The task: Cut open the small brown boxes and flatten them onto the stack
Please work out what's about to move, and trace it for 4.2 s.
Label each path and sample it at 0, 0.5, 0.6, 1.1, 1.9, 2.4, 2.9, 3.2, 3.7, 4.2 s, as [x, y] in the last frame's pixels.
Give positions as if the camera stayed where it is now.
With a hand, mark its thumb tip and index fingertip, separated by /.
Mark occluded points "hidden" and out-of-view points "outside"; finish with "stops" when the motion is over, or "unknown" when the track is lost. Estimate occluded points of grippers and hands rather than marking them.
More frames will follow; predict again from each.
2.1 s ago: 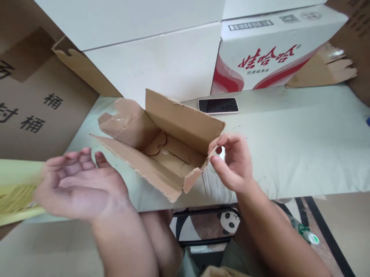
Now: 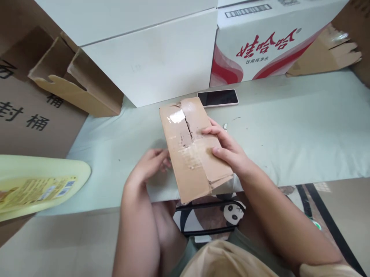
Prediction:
small brown taped box: [194, 148] [182, 166] [183, 166] [183, 165] [195, 174] stops
white utility knife: [225, 128] [225, 128] [225, 128] [219, 142] [208, 156] [206, 158] [212, 155] [206, 155] [207, 155] [213, 156]
left hand: [171, 146]/[170, 153] [155, 142]/[147, 129] [154, 143]/[146, 130] [148, 137]/[148, 130] [165, 140]/[164, 132] stops
right hand: [209, 150]/[200, 133] [197, 163]/[191, 148] [200, 160]/[192, 144] [216, 144]/[213, 133] [184, 150]/[191, 144] [184, 151]/[190, 147] [188, 148]/[192, 144] [185, 150]/[191, 145] [188, 151]/[191, 147] [191, 150]/[196, 147]

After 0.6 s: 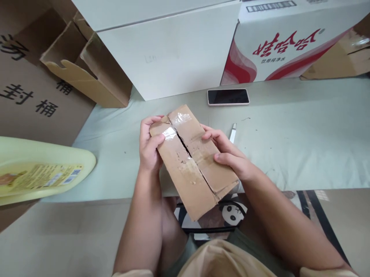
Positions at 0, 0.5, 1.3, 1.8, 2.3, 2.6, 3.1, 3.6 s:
small brown taped box: [193, 162] [193, 161] [205, 171] stops
white utility knife: [232, 135] [227, 141] [228, 152] [225, 154] [230, 152] [224, 152] [224, 152] [230, 152]
left hand: [165, 136]/[157, 123] [161, 130]/[159, 123] [177, 134]/[174, 126] stops
right hand: [212, 157]/[203, 140] [224, 143]/[221, 132] [201, 144]/[208, 139] [200, 146]/[205, 143] [203, 143]/[207, 139] [200, 145]/[205, 141] [202, 147]/[205, 143] [205, 146]/[210, 143]

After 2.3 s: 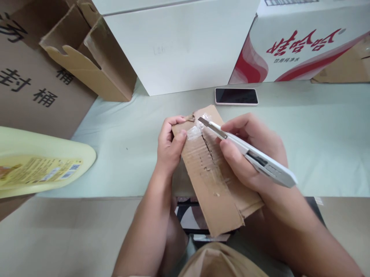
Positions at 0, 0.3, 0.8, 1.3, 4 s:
small brown taped box: [214, 171] [213, 171] [213, 171] [215, 170] [203, 121]
white utility knife: [250, 154] [242, 153] [242, 153] [249, 154] hidden
left hand: [188, 132]/[183, 124] [187, 131]/[183, 124] [187, 130]/[183, 125] [187, 129]/[183, 124] [141, 117]/[146, 112]
right hand: [217, 142]/[222, 139] [214, 144]/[219, 141] [215, 146]/[219, 142] [218, 146]/[224, 143] [220, 160]/[222, 138]

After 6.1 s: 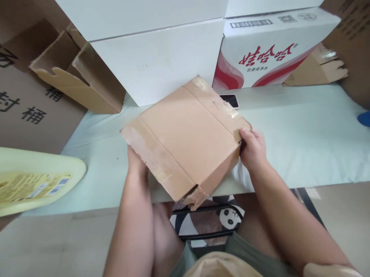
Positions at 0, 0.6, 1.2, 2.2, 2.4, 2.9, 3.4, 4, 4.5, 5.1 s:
small brown taped box: [188, 142] [171, 121] [212, 65] [336, 56] [314, 68] stops
small brown taped box: [80, 77] [80, 77] [80, 77] [80, 77] [80, 77] [80, 77] [80, 77] [67, 82] [147, 127] [161, 126]
right hand: [237, 129]/[232, 130] [236, 132]/[226, 130] [250, 121]/[241, 127] [305, 89]/[315, 82] [290, 97]/[296, 90] [277, 95]/[280, 87] [150, 119]/[143, 116] [88, 107]/[84, 106] [181, 150]/[192, 155] [199, 151]/[206, 159]

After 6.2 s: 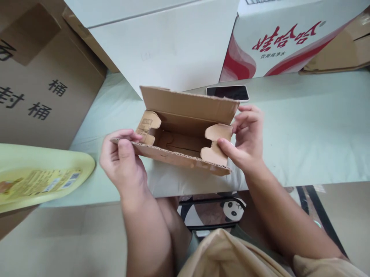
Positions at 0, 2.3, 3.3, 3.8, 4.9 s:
small brown taped box: [182, 135] [179, 147] [181, 157] [210, 163] [206, 169]
white utility knife: hidden hidden [216, 129] [285, 131] [215, 167]
left hand: [125, 135]/[131, 135] [136, 134]/[143, 128] [158, 142]/[152, 126] [186, 146]/[181, 130] [187, 148]/[180, 129]
right hand: [216, 140]/[230, 122] [211, 157]/[205, 143] [220, 136]/[218, 139] [265, 136]/[251, 111] [208, 175]/[203, 177]

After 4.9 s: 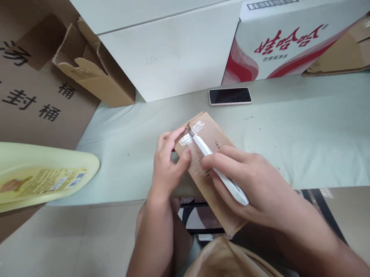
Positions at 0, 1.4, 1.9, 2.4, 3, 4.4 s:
white utility knife: [219, 167] [216, 163] [220, 163] [219, 162] [224, 165] [233, 161]
right hand: [212, 175]/[207, 177] [212, 169]/[200, 165] [215, 169]/[204, 166] [216, 171]/[210, 173] [221, 174]/[218, 178] [224, 162]/[208, 150]

